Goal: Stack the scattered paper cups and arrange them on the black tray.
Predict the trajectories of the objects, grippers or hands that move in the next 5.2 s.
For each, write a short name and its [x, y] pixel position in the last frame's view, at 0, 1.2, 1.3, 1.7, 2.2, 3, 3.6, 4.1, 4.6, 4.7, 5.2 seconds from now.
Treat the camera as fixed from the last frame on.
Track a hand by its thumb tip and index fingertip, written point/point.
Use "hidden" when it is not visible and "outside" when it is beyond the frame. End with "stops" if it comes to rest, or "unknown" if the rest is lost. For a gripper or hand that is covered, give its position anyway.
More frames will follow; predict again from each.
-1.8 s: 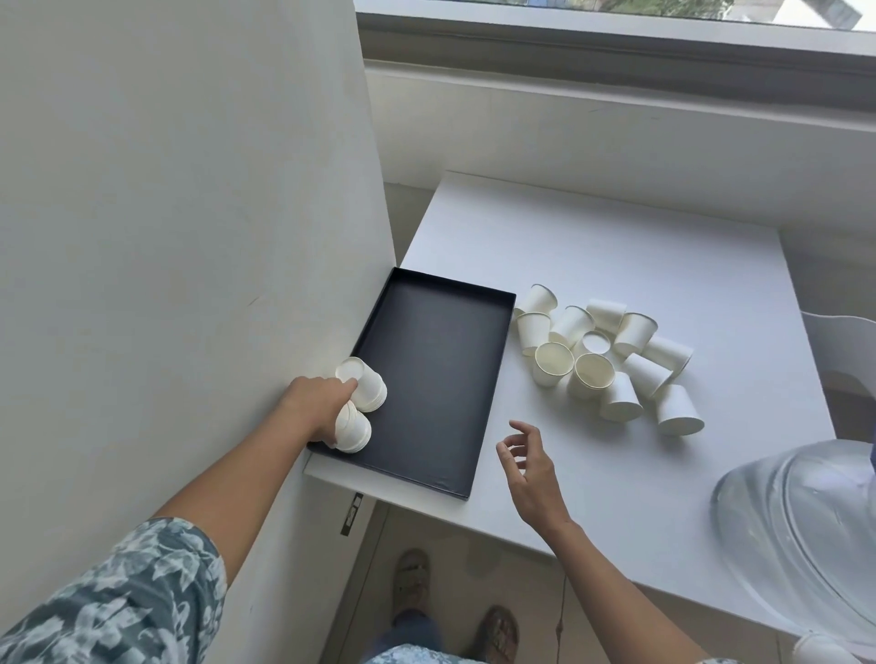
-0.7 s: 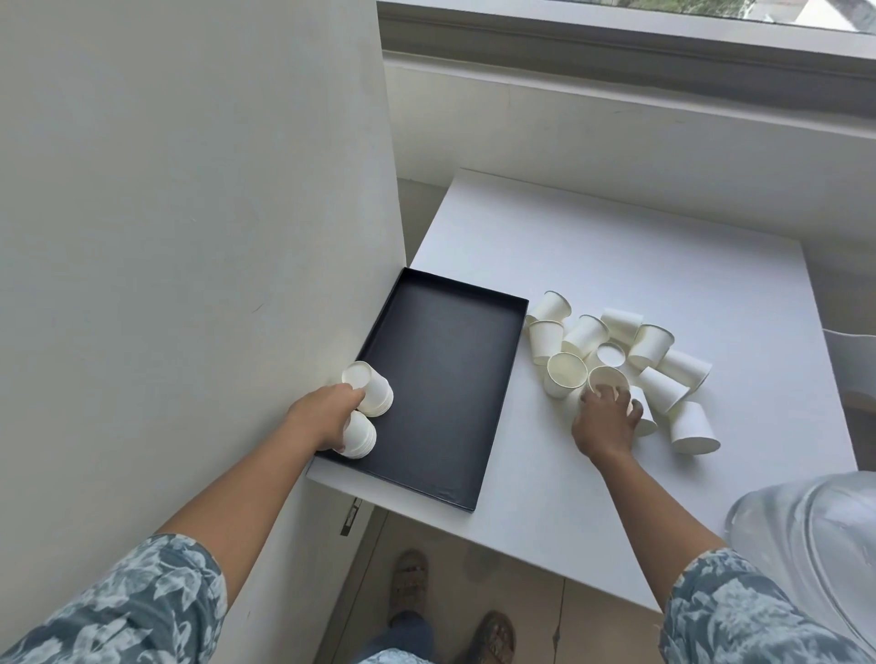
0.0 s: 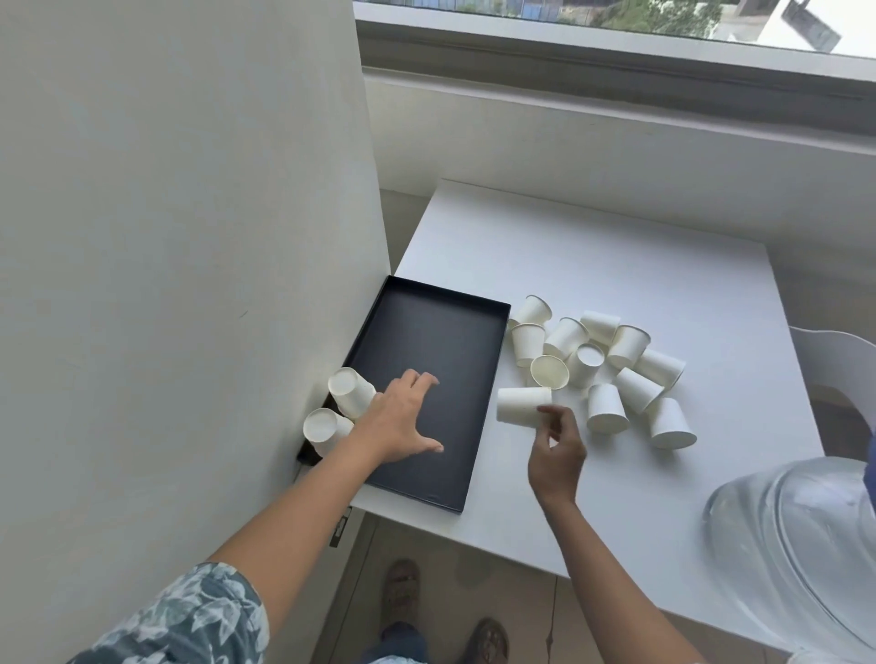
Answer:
white paper cup: [524, 405] [345, 370] [345, 375] [349, 379] hidden hidden hidden hidden hidden hidden hidden
white paper cup: [606, 409] [606, 409] [606, 409] [606, 409] [607, 397] [522, 408] [457, 425] [457, 411] [487, 413] [497, 417] [522, 417]
white paper cup: [549, 374] [549, 374] [549, 374] [549, 374] [549, 374] [549, 374] [548, 371] [509, 397] [485, 398] [486, 404] [502, 417]
left hand: [448, 451]/[440, 387] [346, 383]/[334, 351] [340, 385]/[334, 356] [334, 385]/[334, 362] [367, 375]/[350, 353] [487, 437]/[484, 383] [467, 442]/[441, 385] [467, 440]/[439, 379] [487, 442]/[457, 367] [494, 445]/[467, 367] [510, 445]/[496, 412]
right hand: [542, 421]/[539, 408] [474, 419]/[475, 412] [479, 419]/[480, 412] [501, 428]/[500, 421] [571, 407]/[580, 401] [531, 430]/[526, 420] [522, 407]/[527, 384] [525, 391]/[510, 384] [500, 413]/[494, 388] [500, 418]/[491, 395] [604, 405]/[611, 399]

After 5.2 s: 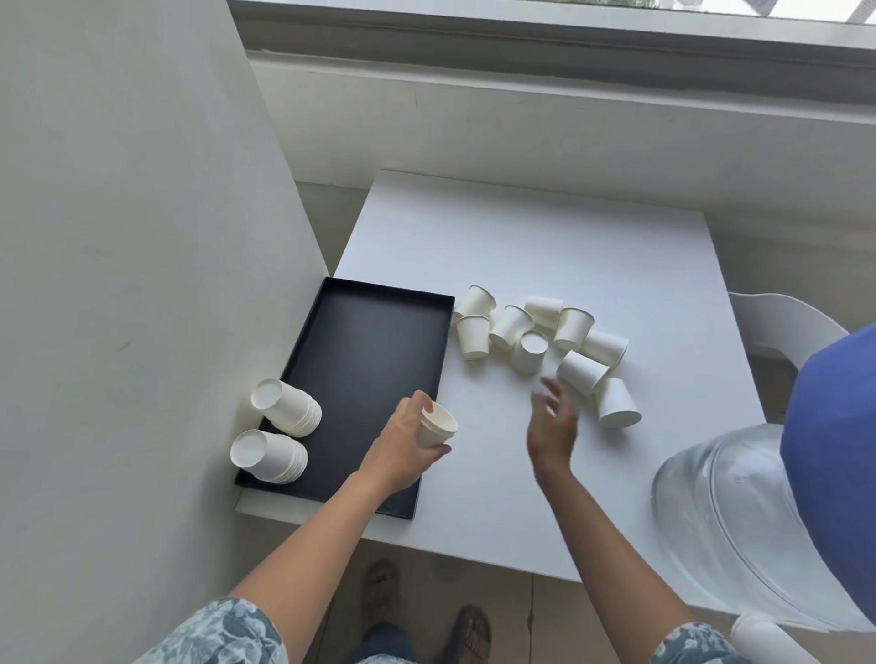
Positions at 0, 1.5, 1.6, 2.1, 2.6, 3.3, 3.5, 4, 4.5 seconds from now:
white paper cup: [434, 430] [418, 470] [416, 470] [359, 467] [240, 454] hidden hidden hidden hidden
white paper cup: [438, 420] [424, 453] [422, 453] [374, 449] hidden hidden hidden hidden hidden
white paper cup: [616, 404] [439, 439] [430, 443] [381, 441] hidden hidden hidden hidden hidden
left hand: [449, 448]/[433, 416] [434, 481]/[409, 405] [436, 479]/[410, 407] [402, 472]/[366, 428] [249, 463]/[234, 420] [240, 451]/[256, 422] [248, 444]/[267, 418] [292, 430]/[299, 395] [377, 432]/[368, 409]
right hand: [544, 395]/[552, 388] [461, 450]/[451, 432] [447, 457]/[434, 440] [405, 470]/[403, 446] [405, 472]/[407, 450] [423, 467]/[430, 445] [423, 469]/[431, 446] [492, 426]/[505, 411] [570, 383]/[578, 369]

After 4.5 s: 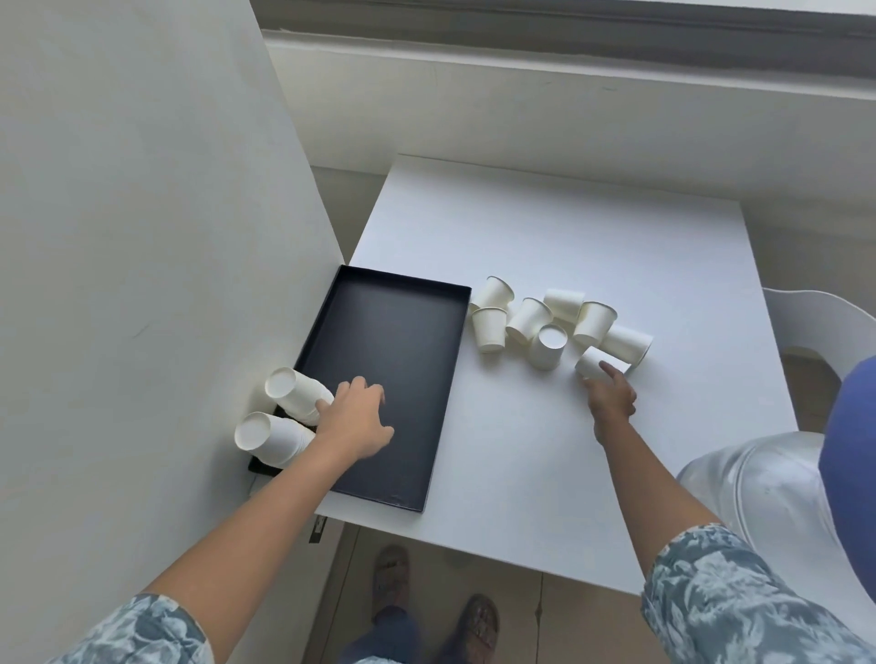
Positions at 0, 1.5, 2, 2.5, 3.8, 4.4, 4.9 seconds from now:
white paper cup: [601, 366] [417, 402] [407, 394] [408, 405] [410, 405] [418, 412] [420, 427]
white paper cup: [490, 329] [490, 329] [478, 331] [470, 367] [417, 396] [424, 403] [427, 416]
white paper cup: [549, 345] [549, 345] [549, 345] [549, 345] [540, 346] [511, 393] [441, 400]
left hand: [389, 423]/[381, 400] [434, 415]/[404, 361] [425, 410]/[393, 357] [427, 421]/[394, 368] [430, 417]/[405, 394] [438, 430]/[412, 379] [439, 445]/[414, 384]
right hand: [588, 379]/[598, 365] [471, 362]/[477, 346] [488, 357]/[480, 306] [472, 349]/[465, 344] [525, 366]/[546, 332] [488, 402]/[516, 380] [452, 417]/[432, 382]

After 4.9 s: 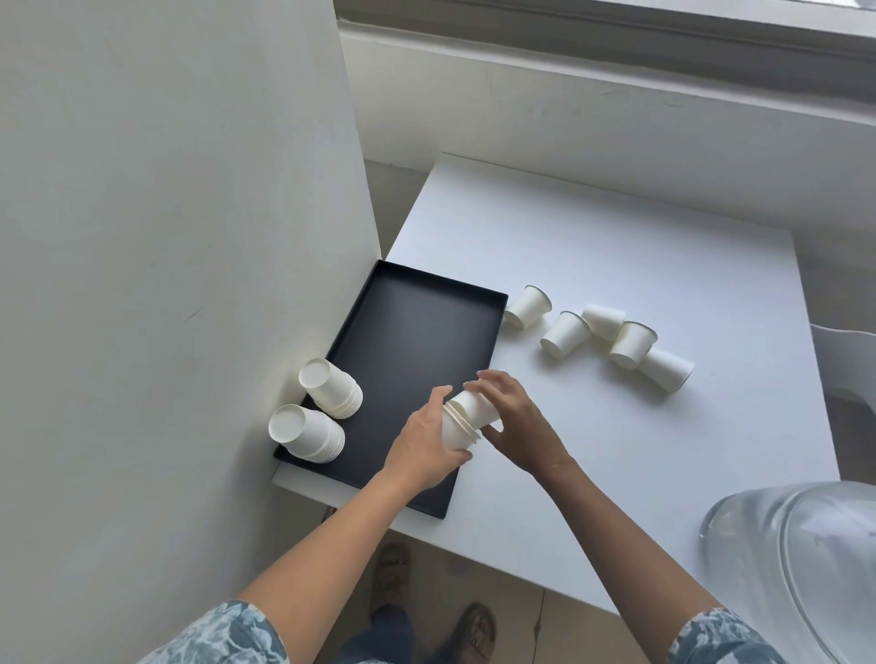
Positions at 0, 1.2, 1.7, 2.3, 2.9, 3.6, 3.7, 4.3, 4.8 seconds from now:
white paper cup: [454, 434] [313, 400] hidden hidden hidden hidden hidden hidden hidden
white paper cup: [564, 334] [564, 334] [564, 334] [564, 334] [558, 334] [550, 349] [537, 361] [446, 384] [432, 388]
left hand: [471, 454]/[449, 389] [315, 435]/[305, 384] [273, 437]/[296, 389] [327, 443]/[300, 382] [417, 380]/[382, 361] [438, 386]/[424, 373] [442, 387]/[429, 374] [468, 382]/[434, 358] [453, 390]/[420, 354]
right hand: [485, 427]/[468, 389] [464, 462]/[463, 414] [465, 459]/[471, 416] [472, 450]/[477, 413] [544, 352]/[573, 322] [540, 351]/[564, 329] [546, 346]/[554, 337] [450, 354]/[444, 354] [511, 306]/[539, 281]

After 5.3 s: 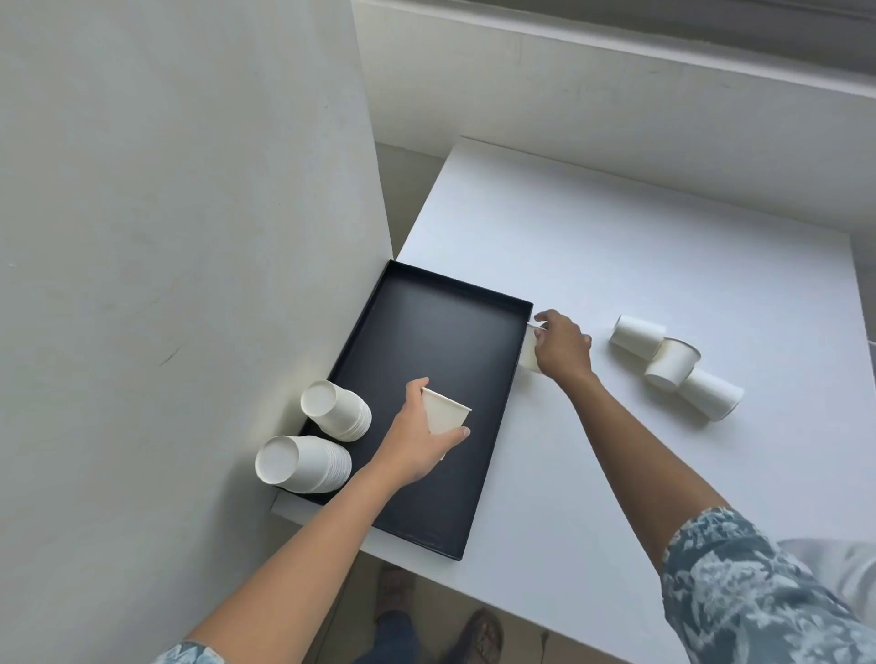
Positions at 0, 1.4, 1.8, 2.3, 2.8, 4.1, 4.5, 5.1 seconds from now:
white paper cup: [442, 418] [515, 429] [513, 439] [505, 451] [521, 490] [329, 411] hidden hidden
white paper cup: [534, 346] [501, 410] [501, 417] [497, 426] [511, 454] hidden hidden hidden
white paper cup: [712, 394] [709, 392] [713, 394] [649, 380] [519, 442] hidden hidden hidden
left hand: [465, 428]/[428, 379] [517, 442]/[494, 396] [517, 451]/[494, 401] [510, 468]/[482, 392] [521, 492]/[513, 401] [301, 409]/[346, 372] [306, 411]/[345, 378] [331, 428]/[363, 382]
right hand: [549, 331]/[542, 319] [724, 392]/[746, 420] [734, 404]/[735, 400] [673, 404]/[668, 387] [539, 461]/[525, 447] [544, 499]/[556, 466] [550, 503]/[566, 468] [562, 512]/[578, 478]

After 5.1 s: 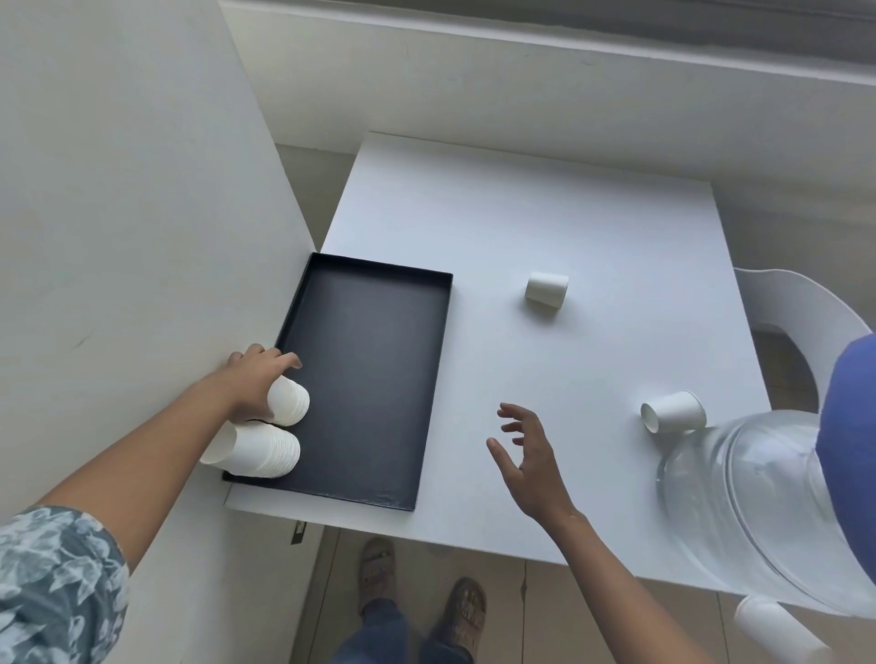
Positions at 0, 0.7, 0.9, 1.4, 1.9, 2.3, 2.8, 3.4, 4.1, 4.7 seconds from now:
white paper cup: [673, 413] [657, 413] [653, 411] [579, 369] [467, 339] [431, 307] [388, 300] [369, 365] outside [107, 582]
white paper cup: [546, 289] [546, 289] [546, 289] [546, 289] [546, 289] [546, 289] [538, 289] [426, 352] [364, 398] hidden
left hand: [271, 410]/[298, 364] [379, 409]/[384, 366] [393, 419]/[398, 378] [427, 403]/[425, 373] [470, 381]/[436, 360] [446, 370]/[413, 353] [425, 380]/[392, 360] [436, 401]/[401, 372] [385, 413]/[360, 380] [184, 462]/[231, 413]
right hand: [491, 442]/[501, 410] [640, 404]/[710, 384] [631, 405]/[682, 390] [543, 377]/[587, 354] [448, 413]/[458, 345] [548, 303]/[565, 289] [550, 298]/[544, 285] [454, 354]/[435, 336] [378, 416]/[373, 380] [413, 456]/[418, 419]

